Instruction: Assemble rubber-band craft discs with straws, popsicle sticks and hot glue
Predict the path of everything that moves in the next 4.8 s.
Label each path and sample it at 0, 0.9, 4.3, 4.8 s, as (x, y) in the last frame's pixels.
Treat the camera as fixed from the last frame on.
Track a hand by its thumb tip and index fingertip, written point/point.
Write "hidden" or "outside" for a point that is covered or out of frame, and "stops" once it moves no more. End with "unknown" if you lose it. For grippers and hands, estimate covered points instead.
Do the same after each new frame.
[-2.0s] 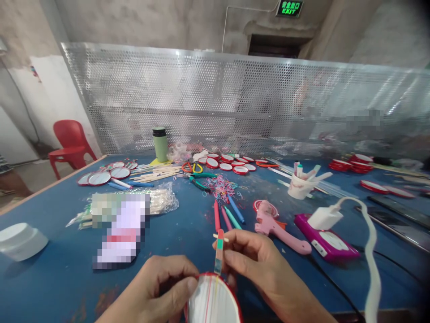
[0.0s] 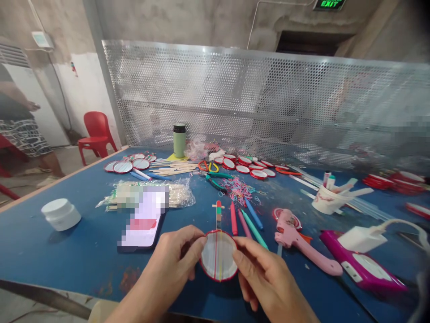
red-rimmed disc with rubber bands and colored stick: (219, 256) (223, 264) (226, 269) (226, 267)
left hand: (207, 236)/(209, 252) (211, 247)/(214, 261) (216, 217)/(217, 215) (205, 226)/(211, 219)

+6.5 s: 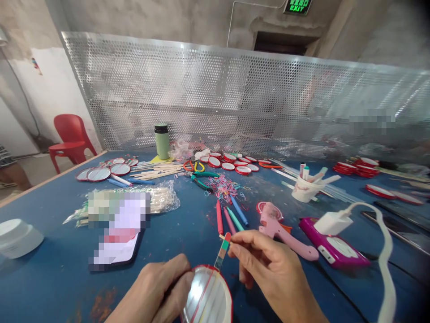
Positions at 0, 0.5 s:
left hand: (196, 284)/(191, 298) (196, 275)/(187, 300)

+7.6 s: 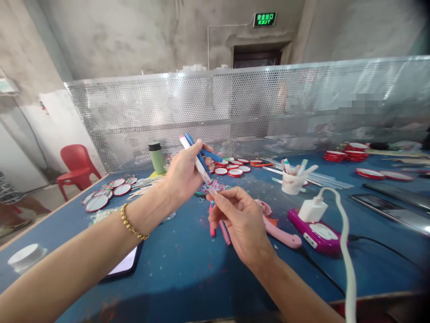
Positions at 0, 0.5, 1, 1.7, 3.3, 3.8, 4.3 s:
bunch of blue and white markers: (197, 158) (202, 178) (196, 182) (194, 180) hidden (186, 173) (184, 169)
left hand: (205, 138)/(207, 146) (217, 185)/(214, 192) (205, 190)/(195, 201) (202, 192)/(199, 198) unknown
right hand: (216, 194)/(218, 198) (242, 180)/(242, 180) (232, 185)/(231, 183) (225, 191)/(220, 189) (231, 196)/(224, 198) stops

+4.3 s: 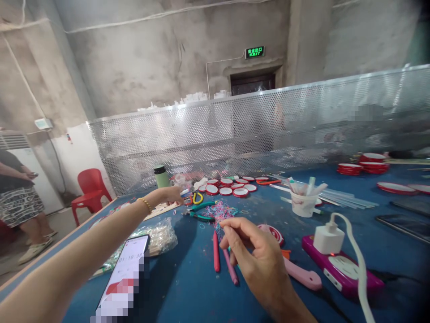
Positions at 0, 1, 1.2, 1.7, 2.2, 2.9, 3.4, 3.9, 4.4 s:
bunch of blue and white markers: (185, 193) (191, 215) (193, 209) (200, 207) (199, 204) (201, 208) (207, 213) (218, 211) (220, 213)
left hand: (185, 207)/(183, 204) (202, 205)/(206, 210) (202, 198)/(207, 197) (203, 189)/(211, 189) (202, 188)/(209, 186) (205, 192)/(210, 192) (210, 198)/(214, 199) (229, 202)/(224, 202) (233, 208)/(227, 209)
right hand: (225, 227)/(219, 228) (220, 224)/(219, 225) (205, 238)/(211, 241) (214, 227)/(211, 226) (211, 231)/(216, 228) (210, 231)/(211, 250) (214, 229)/(214, 242) (222, 227)/(223, 233) (223, 229)/(223, 239)

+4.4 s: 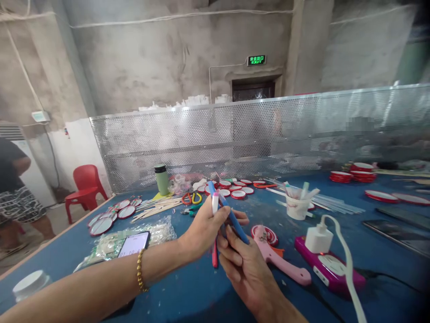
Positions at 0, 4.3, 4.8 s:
bunch of blue and white markers: (222, 211) (149, 198) (149, 198)
left hand: (235, 206)/(229, 207) (208, 188)/(208, 190) (220, 199)/(222, 200)

